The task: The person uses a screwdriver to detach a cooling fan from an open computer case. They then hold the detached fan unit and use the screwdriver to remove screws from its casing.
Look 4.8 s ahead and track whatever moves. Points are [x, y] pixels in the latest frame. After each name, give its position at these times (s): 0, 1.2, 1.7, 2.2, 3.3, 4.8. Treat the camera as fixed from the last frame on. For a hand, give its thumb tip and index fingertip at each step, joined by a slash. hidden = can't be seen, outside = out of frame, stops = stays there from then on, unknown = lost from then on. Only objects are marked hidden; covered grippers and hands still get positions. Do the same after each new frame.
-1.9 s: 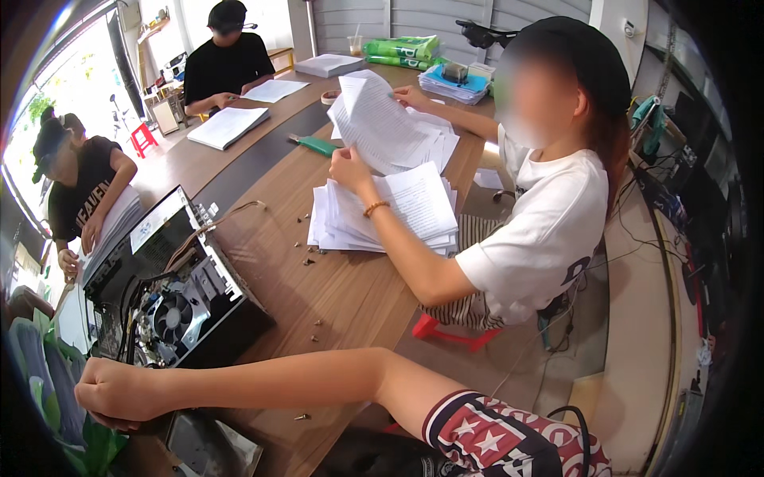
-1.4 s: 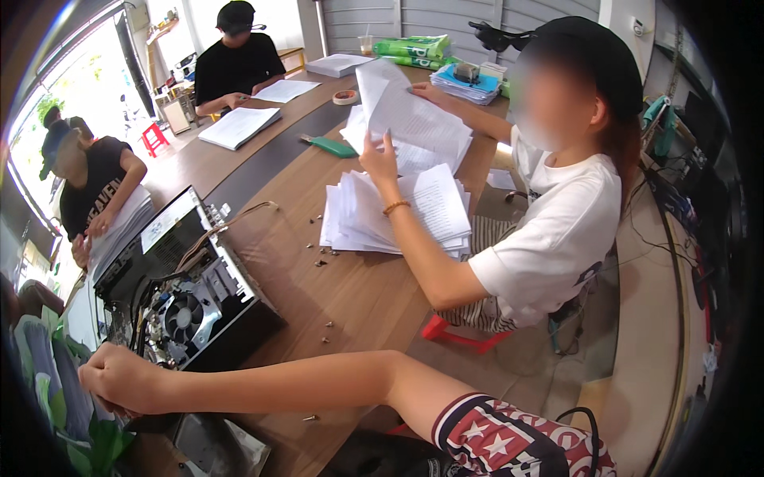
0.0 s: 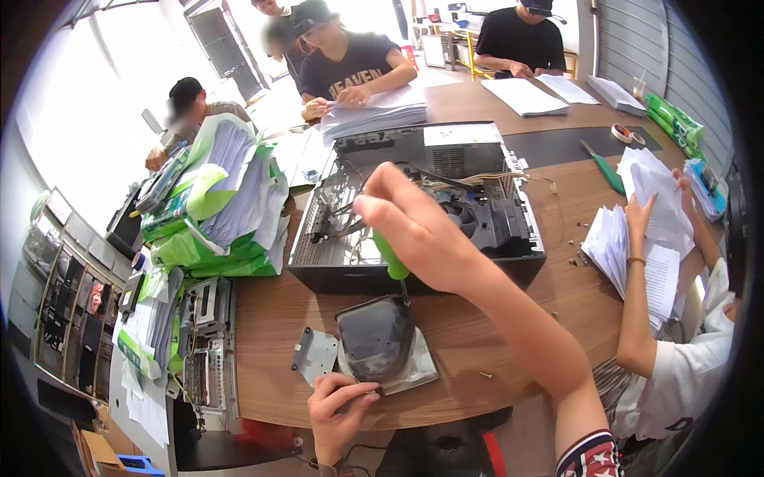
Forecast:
green-handled screwdriver: [390, 255] [397, 242] [390, 247] [391, 224] [381, 245] [368, 230]
right hand: [364, 194]/[373, 221] [371, 193]/[381, 214] [370, 168]/[349, 211] [342, 213]/[361, 221] [361, 183]/[357, 213] [349, 235]/[362, 200]

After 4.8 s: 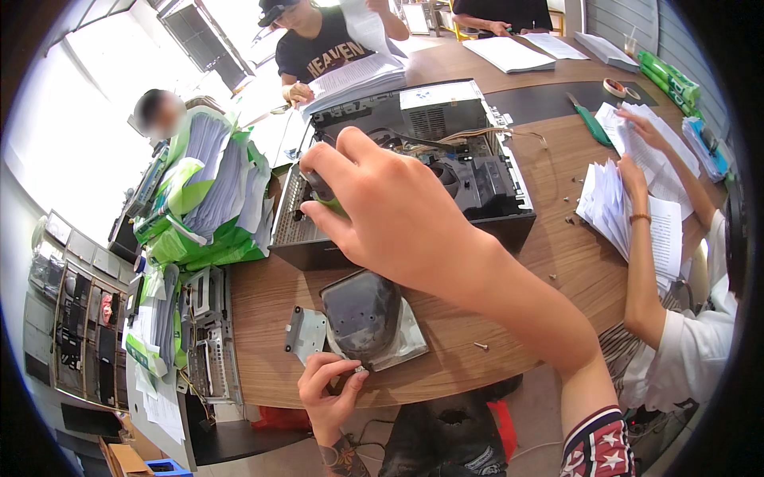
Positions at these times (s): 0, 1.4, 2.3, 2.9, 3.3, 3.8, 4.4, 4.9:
green-handled screwdriver: [332, 202] [326, 215] [334, 222] [375, 219] [371, 257] [378, 250] [389, 239] [388, 236]
small silver screw: [361, 370] [356, 371] [358, 370] [358, 369] [354, 369] [352, 369] [420, 361] [478, 349]
left hand: [367, 373]/[354, 362] [357, 372]/[345, 364] [358, 372]/[348, 364] [359, 371]/[347, 364] [358, 371]/[347, 363] [356, 372]/[345, 364] [454, 353]/[459, 338] [399, 377]/[393, 359]
right hand: [313, 209]/[322, 171] [346, 236]/[327, 192] [341, 231]/[321, 190] [379, 226]/[355, 185] [396, 274]/[388, 250] [392, 270]/[385, 244] [400, 251]/[395, 225] [402, 239]/[389, 212]

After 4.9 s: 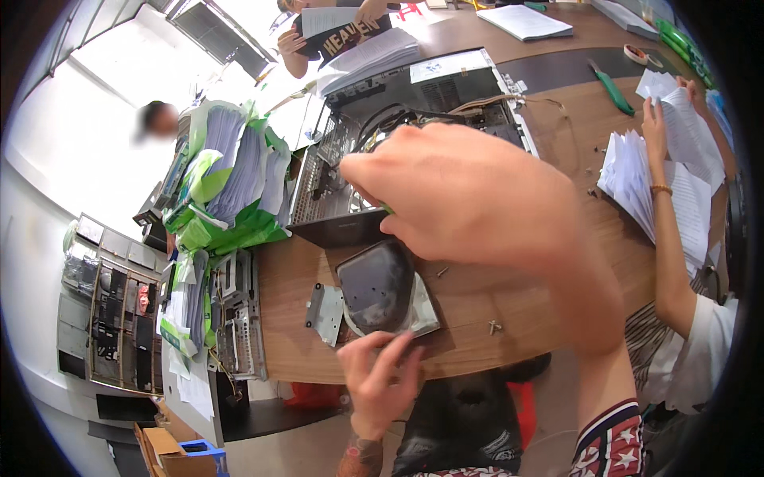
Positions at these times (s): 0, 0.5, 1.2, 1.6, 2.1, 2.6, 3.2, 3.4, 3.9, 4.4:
green-handled screwdriver: [388, 210] [390, 211] [383, 218] [396, 204] [410, 215] [420, 216] [404, 202] [401, 193] [378, 198] [576, 234]
black blower fan: [381, 290] [380, 293] [378, 294] [368, 292] [364, 307] [376, 301] [317, 297] [321, 308] [333, 306] [346, 302]
left hand: [414, 353]/[407, 335] [404, 359]/[389, 342] [440, 370]/[420, 346] [465, 335]/[413, 287] [446, 313]/[400, 281] [447, 321]/[418, 282] [322, 335]/[305, 295] [286, 337]/[305, 297] [305, 343]/[319, 291] [318, 334]/[336, 276]
right hand: [404, 213]/[386, 186] [403, 221]/[381, 188] [395, 226]/[386, 201] [391, 215]/[386, 186] [406, 219]/[394, 190] [409, 219]/[400, 188] [392, 214]/[392, 182] [391, 206]/[390, 179] [363, 201]/[369, 171] [611, 231]/[617, 228]

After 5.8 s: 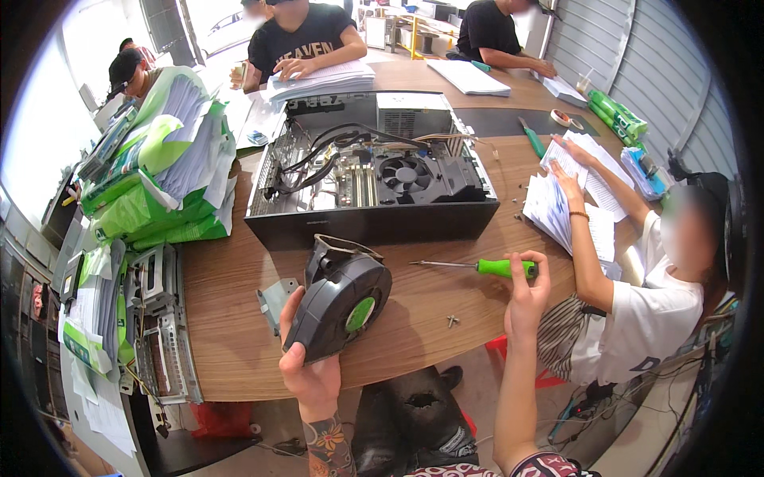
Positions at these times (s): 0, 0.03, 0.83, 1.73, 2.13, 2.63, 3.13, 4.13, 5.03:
green-handled screwdriver: [489, 267] [488, 267] [488, 266] [500, 271] [492, 261] [495, 268] [490, 271] [503, 264] [503, 284]
right hand: [517, 256]/[520, 256] [516, 256]/[519, 256] [514, 257]/[518, 255] [528, 261]/[531, 262] [518, 257]/[524, 256] [524, 258]/[527, 260] [521, 259]/[524, 261] [533, 258]/[535, 261] [531, 278]/[536, 282]

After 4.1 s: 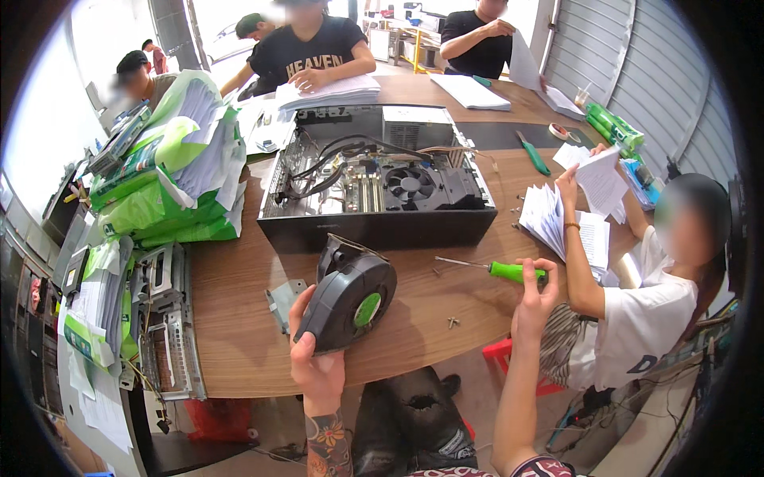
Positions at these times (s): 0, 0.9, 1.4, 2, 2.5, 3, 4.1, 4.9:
green-handled screwdriver: [500, 270] [500, 288] [497, 292] [502, 313] [510, 322] [510, 344] [489, 349] [482, 346]
small silver screw: [436, 272] [437, 265] [441, 258] [454, 263] [444, 300] stops
left hand: [303, 338]/[310, 286] [305, 340]/[308, 288] [309, 340]/[311, 288] stops
right hand: [529, 264]/[531, 266] [528, 282]/[532, 286] [512, 299]/[525, 290] [502, 324]/[507, 297] [506, 324]/[508, 315] [504, 340]/[499, 322] [486, 345]/[471, 311] [484, 347]/[464, 317]

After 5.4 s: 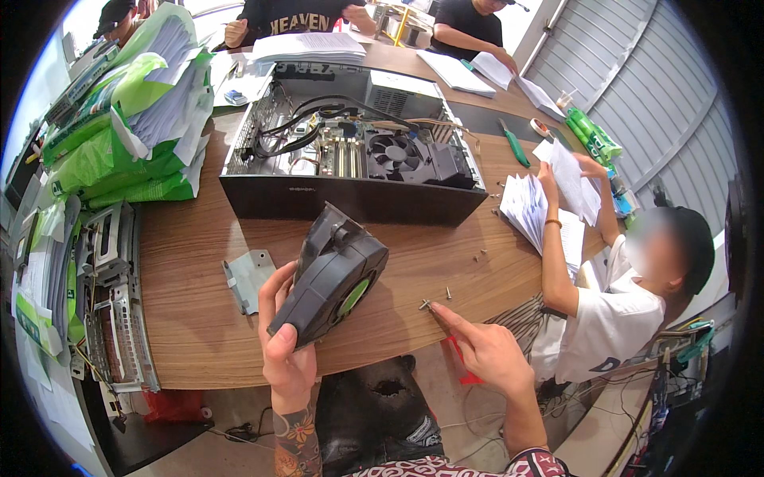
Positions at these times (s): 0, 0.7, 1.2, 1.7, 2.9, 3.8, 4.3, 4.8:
green-handled screwdriver: [457, 334] [455, 333] [452, 332] [453, 336] [439, 316] [440, 322] [445, 326] [448, 328]
black blower fan: [331, 277] [330, 277] [331, 276] [332, 277] [336, 286] [355, 289] [365, 294] [375, 301]
small silver screw: [429, 306] [430, 305] [428, 304] [426, 301] [375, 277] [396, 270] [407, 279] [418, 291]
left hand: [287, 331]/[286, 259] [287, 330]/[286, 260] [287, 329]/[287, 260] [289, 330]/[292, 261] [293, 337]/[297, 263] [326, 348]/[327, 276] [349, 351]/[341, 284] [356, 360]/[350, 294]

